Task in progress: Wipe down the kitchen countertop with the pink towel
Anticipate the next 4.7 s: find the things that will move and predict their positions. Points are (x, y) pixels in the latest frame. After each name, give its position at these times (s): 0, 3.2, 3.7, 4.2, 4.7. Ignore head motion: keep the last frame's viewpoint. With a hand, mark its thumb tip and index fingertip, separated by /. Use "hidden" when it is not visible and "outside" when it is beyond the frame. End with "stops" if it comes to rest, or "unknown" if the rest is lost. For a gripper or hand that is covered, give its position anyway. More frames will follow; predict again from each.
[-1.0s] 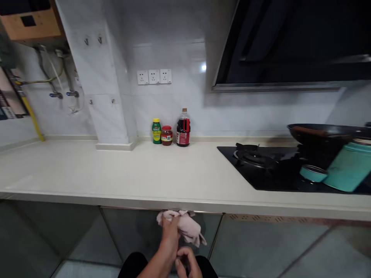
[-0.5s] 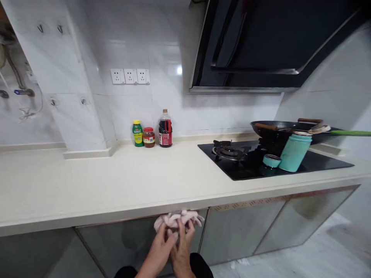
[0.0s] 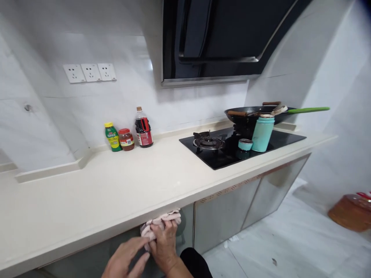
pink towel: (161, 224) (152, 236) (158, 252) (182, 226) (90, 267)
left hand: (142, 258)/(149, 244) (141, 202)/(140, 200) (138, 203)/(138, 200) (135, 205)/(136, 204) outside
right hand: (153, 238)/(150, 227) (150, 231)/(156, 228) (156, 242)/(157, 246) (176, 223)/(187, 219) (75, 275)/(85, 264)

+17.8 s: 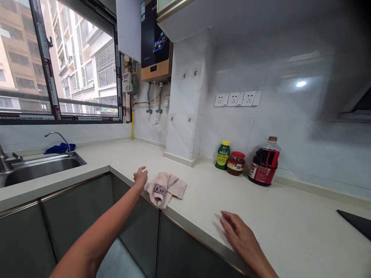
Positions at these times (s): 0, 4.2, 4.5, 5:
pink towel: (165, 188) (160, 197) (158, 190) (213, 222)
left hand: (153, 169)/(150, 166) (158, 190)/(161, 185) (161, 184)/(162, 178) (228, 224)/(233, 217)

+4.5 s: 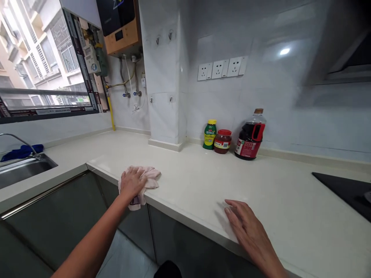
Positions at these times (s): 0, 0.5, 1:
pink towel: (141, 184) (199, 210) (199, 210)
left hand: (144, 177)/(145, 171) (213, 210)/(218, 201) (162, 172)/(166, 171)
right hand: (229, 210)/(224, 204) (231, 210)/(226, 203) (179, 200)/(186, 190)

